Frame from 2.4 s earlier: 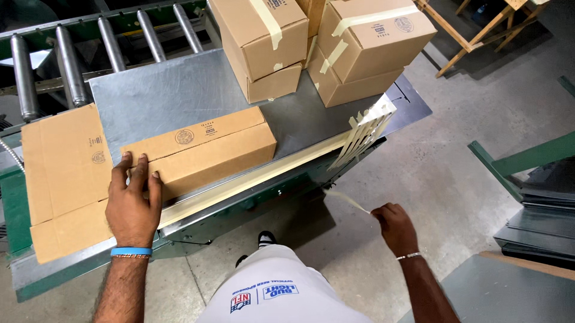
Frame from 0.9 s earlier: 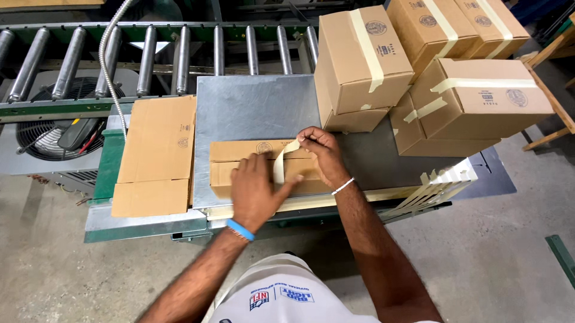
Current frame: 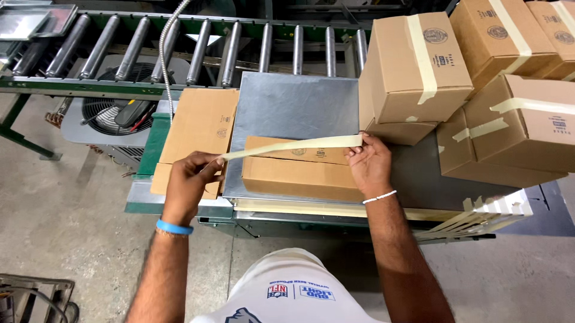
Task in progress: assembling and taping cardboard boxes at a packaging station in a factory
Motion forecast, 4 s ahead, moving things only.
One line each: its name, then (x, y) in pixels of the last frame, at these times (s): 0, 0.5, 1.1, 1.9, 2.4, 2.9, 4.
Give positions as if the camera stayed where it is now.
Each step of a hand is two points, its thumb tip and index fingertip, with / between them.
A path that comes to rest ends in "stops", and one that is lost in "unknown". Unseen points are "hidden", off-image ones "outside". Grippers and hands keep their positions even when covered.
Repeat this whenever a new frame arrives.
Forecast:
strip of masking tape: (292, 144) (287, 148) (298, 149) (298, 149) (301, 150) stops
left hand: (223, 161)/(224, 158) (224, 152)/(223, 147) (248, 151)/(246, 150) (243, 150)/(239, 150) (247, 149)/(241, 149) (243, 152)/(239, 149) (241, 150)/(236, 157)
right hand: (362, 135)/(361, 133) (378, 137)/(375, 138) (377, 138)/(374, 137) stops

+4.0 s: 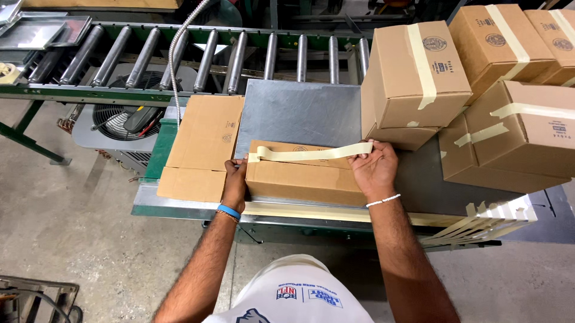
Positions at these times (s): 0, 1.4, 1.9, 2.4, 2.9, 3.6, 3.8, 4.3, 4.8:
strip of masking tape: (307, 155) (334, 155) (328, 165) (323, 167) (317, 166) (311, 163) (314, 160) (309, 162) (310, 164)
left hand: (246, 154)/(241, 162) (268, 174)/(264, 150) (268, 175)/(265, 149) (268, 176)/(265, 151) (264, 175)/(258, 160) (377, 196)/(353, 163) (388, 197)/(378, 163) (377, 195)/(379, 169) (376, 200)/(369, 158)
right hand: (375, 143)/(372, 142) (427, 143)/(431, 147) (403, 168)/(408, 165) (394, 173)/(399, 171) (372, 185)/(373, 184) (367, 183)/(369, 183) (369, 184)/(371, 182) (369, 179)/(368, 179) (391, 173)/(376, 167)

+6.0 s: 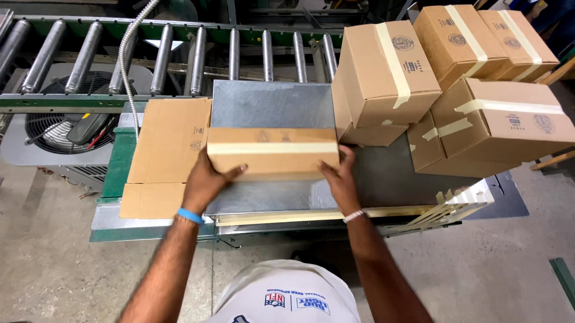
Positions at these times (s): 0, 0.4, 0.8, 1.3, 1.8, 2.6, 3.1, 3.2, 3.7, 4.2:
long narrow cardboard box: (273, 153) (265, 96) (284, 74) (289, 79) stops
strip of masking tape: (273, 148) (264, 85) (283, 64) (288, 65) stops
long narrow cardboard box: (167, 156) (167, 156) (167, 156) (170, 159) (174, 152) (98, 154) (280, 193) (285, 183) (297, 177) (299, 172)
left hand: (252, 165)/(217, 147) (238, 102)/(214, 92) (257, 75)/(237, 69) (149, 149)/(124, 152) (157, 175)/(139, 176) (60, 192)/(48, 214) (226, 192)/(225, 190) (237, 185)/(230, 189) (236, 160)/(197, 141) (224, 155)/(213, 135)
right hand: (321, 160)/(342, 146) (293, 104)/(309, 90) (291, 95)/(313, 75) (291, 126)/(306, 101) (300, 178)/(304, 163) (337, 179)/(342, 166) (382, 179)/(369, 170) (381, 184)/(372, 172) (369, 178)/(370, 172) (364, 170)/(342, 151)

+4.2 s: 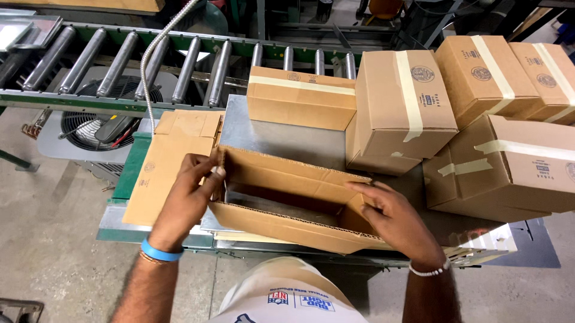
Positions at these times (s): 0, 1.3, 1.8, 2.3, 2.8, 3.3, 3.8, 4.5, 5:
long narrow cardboard box: (296, 199) (284, 200) (283, 197) (286, 197) (281, 196) (278, 193) (280, 193) (289, 196) (278, 196)
strip of masking tape: hidden hidden hidden hidden (461, 258) (456, 285) (448, 300) outside (299, 220)
left hand: (224, 174)/(216, 152) (236, 200)/(237, 178) (235, 196)/(234, 177) (231, 193)/(229, 176) (231, 191)/(230, 176) (226, 192)/(228, 176) (228, 191)/(228, 175) (235, 192)/(234, 174) (242, 192)/(242, 174)
right hand: (365, 204)/(344, 181) (340, 197)/(341, 175) (461, 249)/(463, 245) (470, 233)/(466, 220) (472, 239)/(472, 239) (480, 311)/(479, 309) outside (407, 307)/(415, 314) (334, 169)/(336, 171)

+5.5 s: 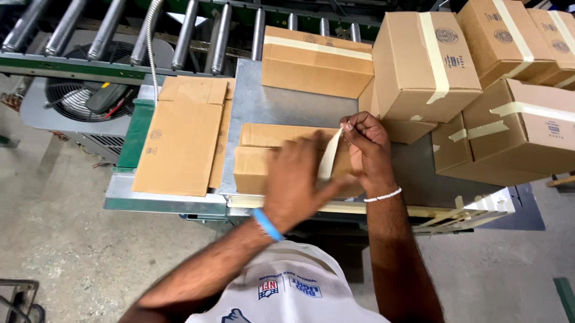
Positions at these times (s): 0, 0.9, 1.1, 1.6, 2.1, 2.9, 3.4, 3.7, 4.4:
strip of masking tape: (329, 156) (274, 133) (276, 126) (303, 126) (271, 109) (304, 128) (306, 137) (307, 139) (306, 142)
left hand: (348, 174)/(323, 139) (196, 152)/(197, 150) (209, 136)/(203, 127) (254, 115)/(249, 109) (194, 102)/(188, 100) (225, 137)/(223, 131) (229, 138)/(229, 134) (233, 140)/(234, 136) (235, 142)/(235, 141)
right hand: (345, 123)/(351, 125) (376, 117)/(377, 123) (378, 115)/(377, 119) (372, 118)/(396, 92) (351, 129)/(385, 107) (377, 119)/(396, 117) (383, 131)/(394, 123) (384, 135)/(393, 122) (382, 142)/(392, 122)

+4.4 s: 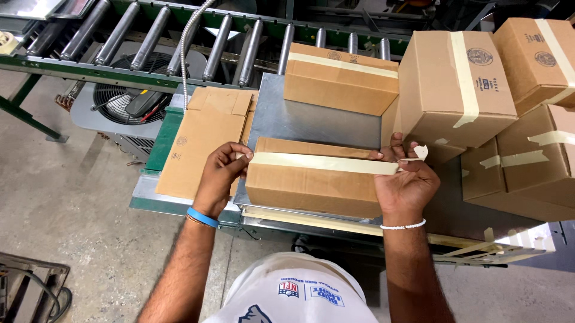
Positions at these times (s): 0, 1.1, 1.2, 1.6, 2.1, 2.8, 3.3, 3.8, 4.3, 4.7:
long narrow cardboard box: (313, 177) (322, 177) stops
strip of masking tape: (323, 162) (336, 161) (336, 160) (338, 165) (339, 172) (351, 168) (348, 167) (334, 170) (323, 170) (327, 168)
left hand: (253, 156)/(254, 155) (276, 172)/(281, 148) (274, 172)/(280, 150) (276, 173)/(281, 149) (276, 175)/(279, 149) (274, 175)/(278, 150) (275, 175)/(278, 148) (276, 176)/(278, 149) (276, 175)/(278, 148) (294, 178)/(298, 142)
right hand: (403, 168)/(414, 148) (401, 160)/(443, 160) (400, 159)/(440, 157) (410, 162)/(449, 161) (408, 174)/(449, 167) (446, 177)/(479, 172) (443, 175)/(458, 182) (421, 179)/(433, 184) (401, 183)/(407, 186) (394, 186)/(400, 188)

